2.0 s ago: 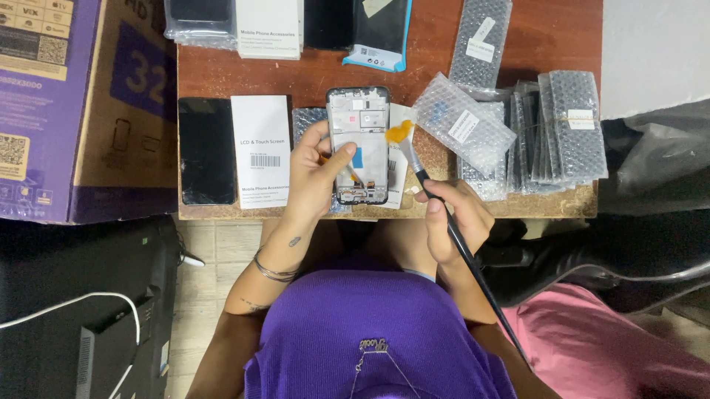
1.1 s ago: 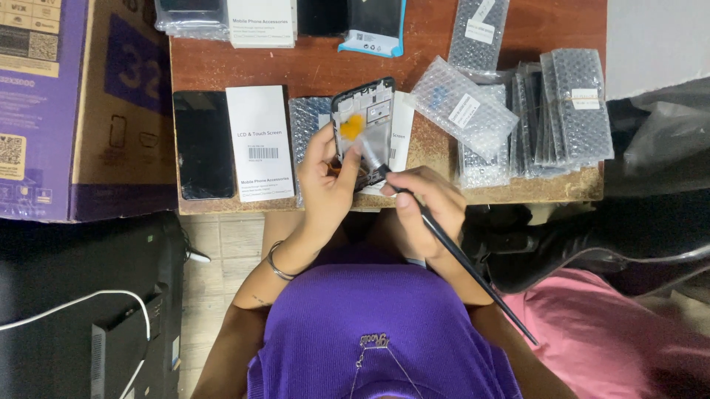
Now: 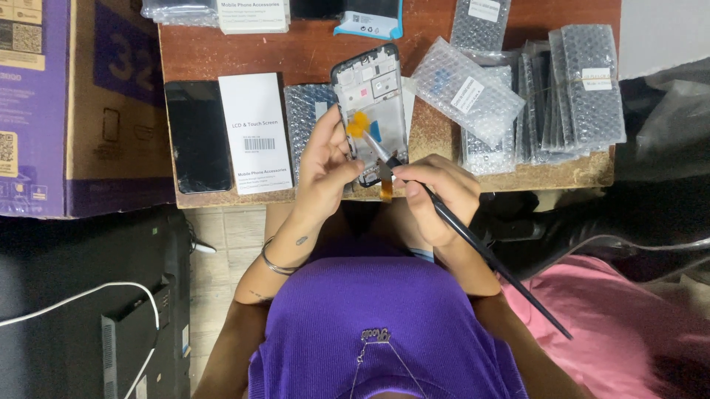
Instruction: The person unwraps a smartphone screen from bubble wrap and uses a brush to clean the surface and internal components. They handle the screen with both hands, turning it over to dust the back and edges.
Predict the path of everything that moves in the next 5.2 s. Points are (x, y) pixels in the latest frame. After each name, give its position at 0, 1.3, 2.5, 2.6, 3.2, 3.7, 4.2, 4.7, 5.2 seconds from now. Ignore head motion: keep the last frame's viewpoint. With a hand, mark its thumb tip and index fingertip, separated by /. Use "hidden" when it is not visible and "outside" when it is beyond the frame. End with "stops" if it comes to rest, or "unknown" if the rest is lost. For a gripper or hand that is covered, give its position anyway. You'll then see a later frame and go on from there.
smartphone screen with silver back frame: (372, 114) (333, 112) outside outside outside outside outside outside outside
black-handled brush with yellow bristles: (449, 218) (434, 238) (510, 96) (524, 63) outside outside outside outside outside
small blue adhesive film: (375, 131) (343, 124) (389, 1) outside outside outside outside outside outside
left hand: (362, 163)/(346, 102) (327, 109)/(316, 95) (375, 24)/outside outside outside outside outside outside outside
right hand: (410, 181)/(393, 173) (389, 197)/(378, 197) (422, 75)/(488, 19) (421, 47)/outside outside outside outside outside outside

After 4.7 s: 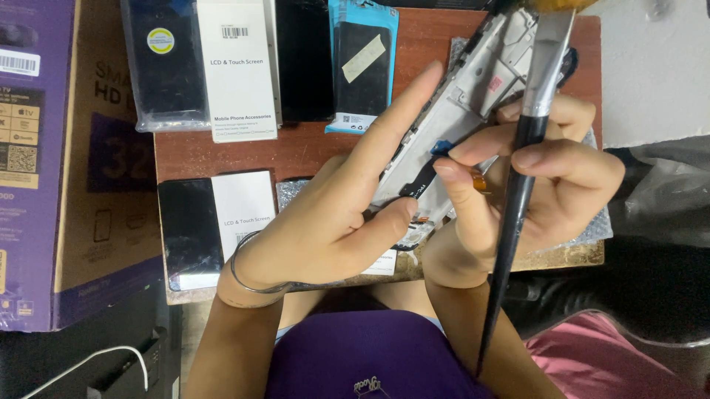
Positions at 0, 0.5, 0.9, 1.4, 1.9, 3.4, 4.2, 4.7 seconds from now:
smartphone screen with silver back frame: (472, 116) (474, 113) (476, 114) (475, 114) (478, 116) (505, 112) (515, 101) (516, 109)
black-handled brush with yellow bristles: (521, 172) (523, 174) (524, 173) (522, 173) (519, 174) (567, 192) (625, 141) (614, 161)
left hand: (415, 199)/(430, 75) (409, 201)/(434, 81) (410, 201)/(435, 84) (412, 201)/(435, 88) (412, 203)/(435, 88) (407, 206)/(452, 111) (449, 156)/(460, 54) (416, 168)/(463, 69)
right hand: (450, 159)/(532, 163) (455, 158)/(535, 161) (452, 161)/(536, 164) (450, 156)/(531, 163) (451, 157)/(527, 166) (471, 144)/outside (506, 92)/(611, 46) (494, 117)/(627, 91)

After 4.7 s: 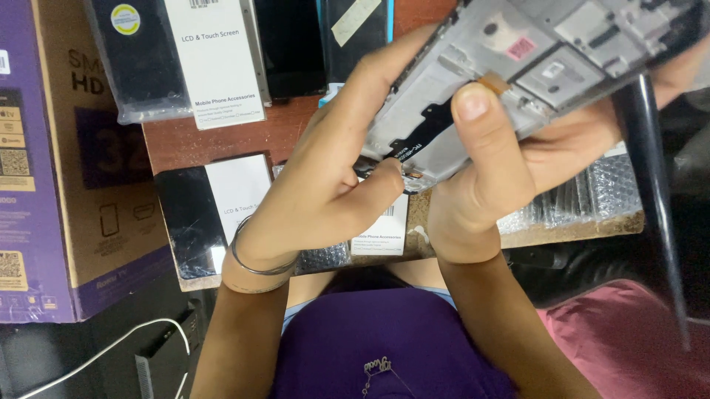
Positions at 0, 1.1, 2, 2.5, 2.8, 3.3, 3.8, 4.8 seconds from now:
smartphone screen with silver back frame: (510, 80) (531, 96) (556, 108) (561, 98) (531, 90) (501, 60) (501, 34) (399, 8)
black-handled brush with yellow bristles: (646, 144) (650, 194) (663, 180) (655, 167) (652, 143) (630, 91) (643, 98) (516, 195)
small blue adhesive film: hidden hidden hidden hidden hidden hidden (437, 95) (382, 91)
left hand: (387, 163)/(434, 32) (419, 144)/(447, 69) (451, 168)/(460, 74) (445, 156)/(468, 65) (433, 150)/(441, 88) (420, 131)/(413, 97) (435, 130)/(417, 45) (313, 110)/(162, 56)
right hand: (479, 94)/(674, 38) (508, 111)/(613, 84) (511, 135)/(527, 145) (499, 88)/(530, 135) (472, 115)/(709, 46) (472, 78)/(594, 17) (587, 75)/(622, 1) (444, 121)/(533, 150)

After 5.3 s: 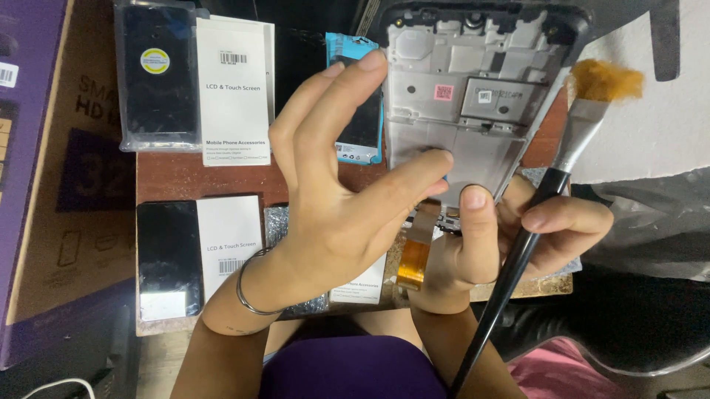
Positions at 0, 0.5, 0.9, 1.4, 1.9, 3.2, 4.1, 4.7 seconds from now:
smartphone screen with silver back frame: (466, 120) (472, 122) (488, 121) (487, 126) (490, 124) (478, 116) (460, 105) (459, 104)
black-handled brush with yellow bristles: (530, 227) (535, 233) (542, 237) (531, 238) (529, 242) (510, 243) (499, 234) (495, 238)
small blue adhesive film: (441, 160) (447, 164) (452, 168) (442, 166) (445, 161) (435, 154) (426, 143) (428, 148)
left hand: (440, 142)/(449, 155) (439, 151)/(457, 160) (446, 174)/(438, 162) (422, 175)/(423, 186) (444, 180)/(434, 171) (431, 170)/(422, 165) (413, 170)/(413, 177) (427, 161)/(423, 149)
right hand: (482, 191)/(536, 222) (486, 202)/(538, 233) (491, 198)/(545, 224) (488, 204)/(535, 242) (485, 206)/(530, 246) (466, 198)/(511, 239) (458, 182)/(505, 226) (456, 188)/(500, 228)

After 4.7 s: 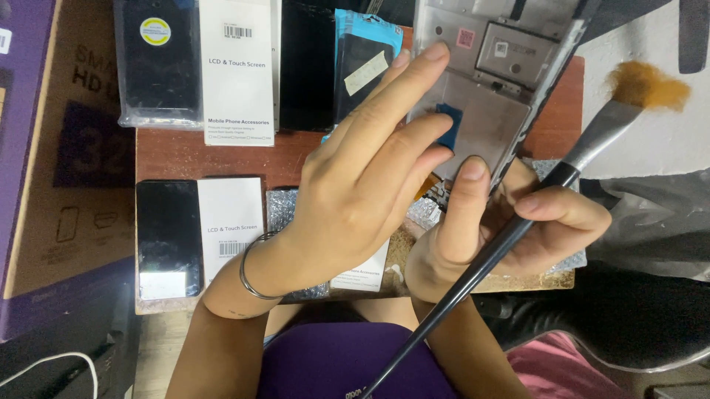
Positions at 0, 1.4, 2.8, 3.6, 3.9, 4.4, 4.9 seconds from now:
smartphone screen with silver back frame: (488, 75) (471, 69) (401, 59) (403, 55) (406, 51) (458, 62) (425, 56)
black-handled brush with yellow bristles: (519, 222) (507, 216) (468, 203) (456, 204) (455, 202) (499, 219) (473, 208)
small blue adhesive film: (450, 124) (439, 114) (397, 106) (396, 96) (397, 87) (440, 108) (411, 98)
left hand: (447, 139)/(443, 126) (436, 136)/(433, 124) (399, 108)/(372, 111) (397, 107)/(389, 124) (396, 99)/(387, 117) (399, 88)/(376, 110) (432, 114)/(417, 113)
right hand: (480, 168)/(524, 211) (465, 154)/(504, 192) (442, 125)/(485, 158) (436, 126)/(475, 162) (438, 127)/(473, 160) (494, 141)/(522, 176) (459, 134)/(492, 171)

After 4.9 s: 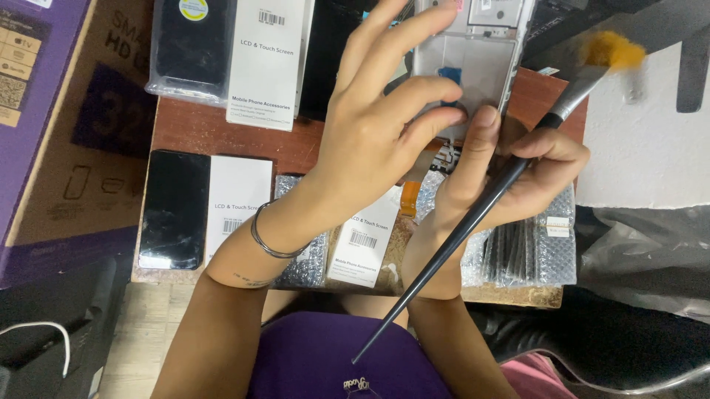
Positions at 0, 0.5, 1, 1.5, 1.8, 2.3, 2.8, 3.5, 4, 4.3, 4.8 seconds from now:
smartphone screen with silver back frame: (468, 42) (468, 41) (470, 40) (484, 45) (469, 46) (473, 51) (491, 50) (488, 49) (483, 61) (470, 65) (473, 55)
black-handled brush with yellow bristles: (497, 186) (494, 184) (498, 177) (518, 191) (513, 192) (509, 194) (517, 196) (531, 193) (537, 207) (528, 213) (518, 208)
small blue adhesive film: (449, 80) (450, 81) (445, 74) (460, 87) (448, 85) (446, 92) (461, 88) (352, 51) hidden hidden hidden
left hand: (464, 100)/(451, 97) (446, 89)/(431, 106) (419, 76)/(414, 98) (467, 116)/(420, 71) (464, 104)/(424, 65) (466, 112)/(432, 68) (473, 105)/(447, 102) (363, 69)/(325, 71) (48, 388)/(4, 361) (198, 335)/(155, 255) (448, 124)/(451, 72)
right hand: (493, 114)/(517, 154) (494, 115)/(515, 155) (492, 111)/(514, 153) (511, 117)/(533, 162) (496, 124)/(523, 170) (492, 129)/(518, 171) (506, 130)/(527, 173) (518, 125)/(547, 159) (529, 133)/(551, 166) (515, 136)/(542, 167) (519, 152)/(533, 161)

